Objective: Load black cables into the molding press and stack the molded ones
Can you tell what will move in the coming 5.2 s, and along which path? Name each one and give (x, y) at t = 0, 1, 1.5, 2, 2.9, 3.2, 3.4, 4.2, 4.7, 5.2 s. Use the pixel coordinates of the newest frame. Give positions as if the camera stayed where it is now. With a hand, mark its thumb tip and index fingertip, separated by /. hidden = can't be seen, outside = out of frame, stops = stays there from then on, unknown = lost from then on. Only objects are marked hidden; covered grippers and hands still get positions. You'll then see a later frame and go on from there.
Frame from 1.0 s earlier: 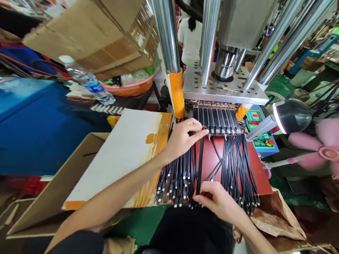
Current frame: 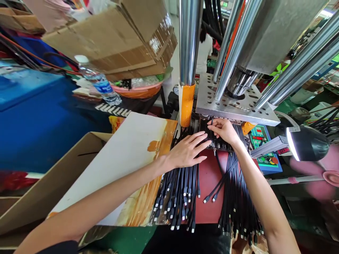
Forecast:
pair of flat black cables: hidden hidden hidden hidden (236, 193) (245, 196) (253, 198) (238, 204) (222, 173) (226, 137)
left hand: (206, 155)/(210, 142) (209, 125)/(208, 118) (196, 142)/(193, 135) (189, 167)/(180, 176) (224, 231)/(212, 249) (222, 230)/(210, 244) (232, 215)/(228, 212) (240, 203)/(226, 200) (216, 138)/(213, 140) (212, 147)/(218, 141)
right hand: (205, 125)/(207, 125) (216, 123)/(210, 117) (231, 146)/(230, 137) (237, 185)/(238, 188) (224, 224)/(221, 225) (228, 205)/(221, 213) (227, 207)/(224, 217) (218, 209)/(212, 218) (210, 202)/(218, 213) (215, 129)/(219, 134)

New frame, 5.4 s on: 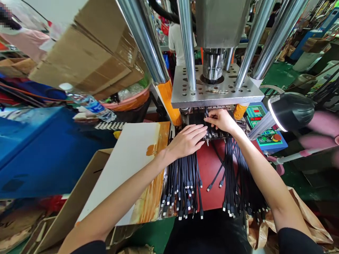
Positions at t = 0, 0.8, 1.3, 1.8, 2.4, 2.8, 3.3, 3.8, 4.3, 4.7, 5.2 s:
pair of flat black cables: hidden hidden hidden hidden hidden hidden (206, 177) (229, 172) (225, 185) (219, 180) (219, 136)
left hand: (203, 141)/(208, 133) (210, 143)/(212, 131) (213, 142)/(211, 129) (206, 114)/(206, 111) (187, 167)/(183, 173) (191, 167)/(187, 179) (208, 192)/(204, 205) unknown
right hand: (202, 119)/(209, 123) (214, 135)/(210, 130) (217, 129)/(210, 125) (211, 109)/(209, 108) (228, 168)/(229, 172) (229, 181)/(231, 189) (210, 212)/(217, 224) (218, 184)/(220, 195) (225, 189)/(218, 190) (216, 182)/(218, 190) (223, 150)/(235, 158)

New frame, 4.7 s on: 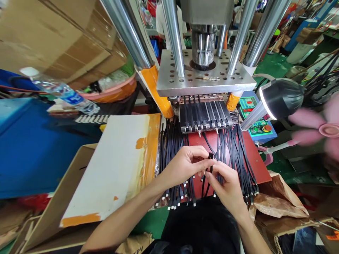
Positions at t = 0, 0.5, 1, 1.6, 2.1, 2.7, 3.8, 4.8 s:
pair of flat black cables: (209, 169) (210, 127) (210, 115) stops
pair of flat black cables: hidden hidden hidden hidden hidden hidden (206, 164) (222, 172)
left hand: (219, 163)/(209, 170) (204, 110)/(200, 116) (207, 133)/(212, 126) (215, 136)/(215, 121) (211, 106)/(209, 99) (188, 156)/(186, 161) (210, 177)/(208, 190) (223, 160)/(222, 165)
right hand: (207, 172)/(209, 180) (214, 141)/(226, 149) (205, 110)/(211, 115) (221, 115)/(212, 113) (213, 101)/(208, 96) (221, 163)/(224, 167) (205, 192)/(212, 197) (225, 175)/(219, 173)

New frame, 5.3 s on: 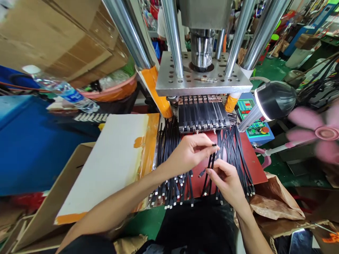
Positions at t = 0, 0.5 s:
pair of flat black cables: (211, 168) (219, 122)
left hand: (218, 145)/(213, 153) (207, 106)/(209, 105)
right hand: (205, 172)/(209, 180) (219, 116)/(226, 123)

